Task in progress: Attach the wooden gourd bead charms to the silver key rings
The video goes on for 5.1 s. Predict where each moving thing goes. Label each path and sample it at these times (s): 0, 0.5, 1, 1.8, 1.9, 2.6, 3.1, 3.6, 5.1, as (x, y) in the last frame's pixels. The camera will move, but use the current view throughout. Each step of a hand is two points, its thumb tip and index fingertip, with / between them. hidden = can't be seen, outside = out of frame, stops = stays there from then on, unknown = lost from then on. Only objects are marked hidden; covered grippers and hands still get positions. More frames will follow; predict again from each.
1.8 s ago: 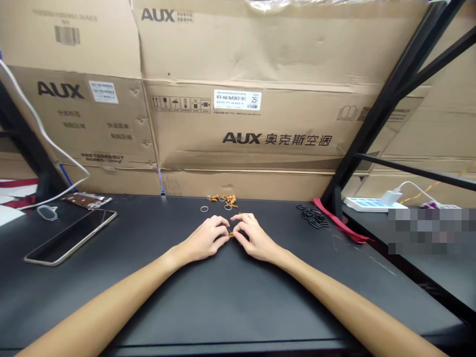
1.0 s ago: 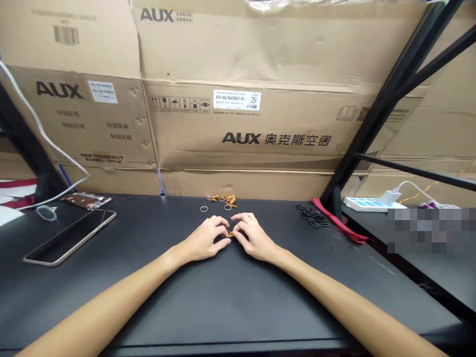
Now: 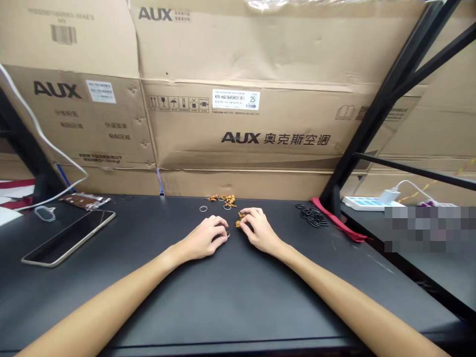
wooden gourd bead charm: (239, 223) (245, 213) (245, 212) stops
silver key ring: (227, 235) (207, 216) stops
wooden gourd bead charm: (231, 202) (231, 202) (231, 203) (229, 235) (229, 236) (231, 235) stops
silver key ring: (227, 206) (227, 206) (228, 216) (229, 236) stops
left hand: (226, 237)/(226, 241) (206, 218)/(205, 220) (233, 218)/(234, 214) (228, 243)/(229, 243) (229, 243)/(229, 243) (231, 241)/(229, 242) (229, 238)/(229, 242) (228, 237)/(229, 241) (231, 241)/(230, 243)
right hand: (241, 223)/(241, 227) (249, 222)/(246, 221) (244, 223)/(242, 219) (235, 233)/(235, 237) stops

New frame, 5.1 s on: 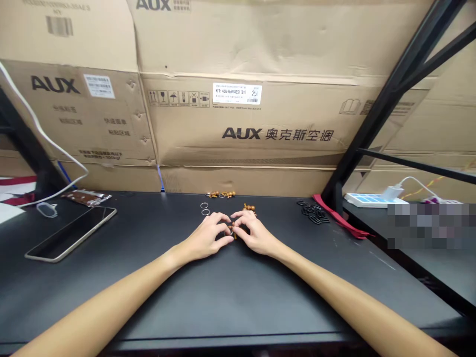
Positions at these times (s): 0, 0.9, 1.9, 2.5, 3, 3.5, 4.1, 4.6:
wooden gourd bead charm: (234, 231) (239, 222) (246, 217) hidden hidden hidden hidden (257, 214)
silver key ring: (230, 231) (218, 224) hidden (199, 204) stops
wooden gourd bead charm: (215, 194) (215, 194) hidden (234, 224) (231, 229) (233, 230) (234, 232) (239, 234)
left hand: (231, 238)/(231, 239) (217, 224)/(214, 227) (224, 205)/(220, 200) (229, 235)/(236, 227) (231, 237)/(233, 229) (230, 230)/(230, 236) (228, 225)/(229, 233) (227, 224)/(228, 232)
right hand: (235, 228)/(235, 231) (239, 225)/(239, 222) (244, 219)/(241, 215) (239, 230)/(233, 224) (237, 229)/(237, 232) (238, 226)/(237, 230) (238, 228)/(237, 231) (236, 238)/(238, 236)

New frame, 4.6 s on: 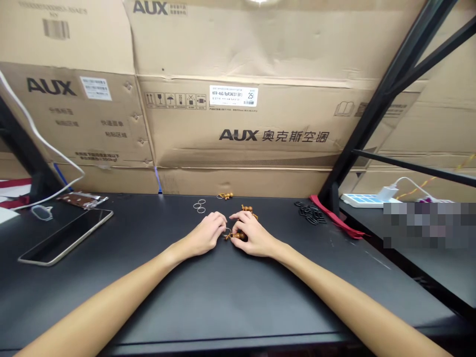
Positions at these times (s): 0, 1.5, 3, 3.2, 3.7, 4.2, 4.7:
wooden gourd bead charm: (236, 235) (233, 228) (234, 233) (236, 234) (225, 236) (226, 231) (231, 234)

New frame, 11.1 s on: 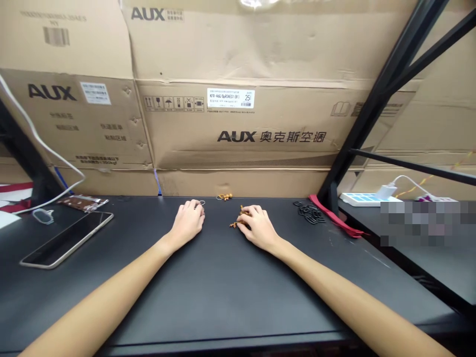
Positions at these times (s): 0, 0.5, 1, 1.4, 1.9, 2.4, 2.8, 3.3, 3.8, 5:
silver key ring: (208, 216) (192, 205) stops
wooden gourd bead charm: (227, 196) (228, 196) (230, 215) (229, 230) (230, 231) (232, 229) (231, 231) stops
silver key ring: hidden hidden (225, 222) (227, 234) (224, 234) (225, 231) (224, 231) (224, 231) (224, 231) hidden
left hand: (202, 215)/(202, 217) (227, 207)/(227, 201) (222, 230)/(227, 224) (224, 236)/(230, 230) (226, 237)/(226, 236) stops
right hand: (239, 223)/(238, 223) (240, 220)/(237, 216) (239, 221)/(236, 214) (236, 230)/(233, 231) (233, 232)/(234, 235) (232, 230)/(232, 233) (231, 233)/(231, 236) stops

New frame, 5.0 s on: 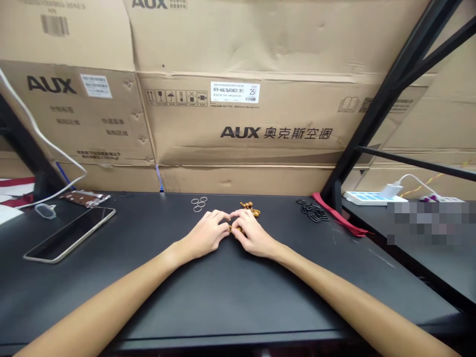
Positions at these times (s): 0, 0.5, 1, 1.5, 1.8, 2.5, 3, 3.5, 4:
wooden gourd bead charm: hidden hidden hidden (240, 216) (245, 215) (258, 210) stops
wooden gourd bead charm: (231, 229) (232, 223) (235, 222) (238, 212) (241, 208) (248, 206) stops
silver key ring: hidden (219, 221) hidden hidden hidden (200, 208) stops
left hand: (228, 231)/(230, 235) (218, 222)/(217, 225) (216, 222)/(215, 218) (217, 222)/(218, 221) (218, 222)/(219, 220) (221, 226)/(218, 215) (222, 232)/(224, 217) (223, 232)/(224, 217) (226, 243)/(225, 215)
right hand: (233, 229)/(234, 235) (235, 224)/(233, 223) (233, 229)/(236, 213) (238, 222)/(236, 208) (244, 209)/(242, 201) (233, 231)/(231, 215) (232, 233)/(230, 215) (233, 235)/(230, 216) (230, 250)/(226, 220)

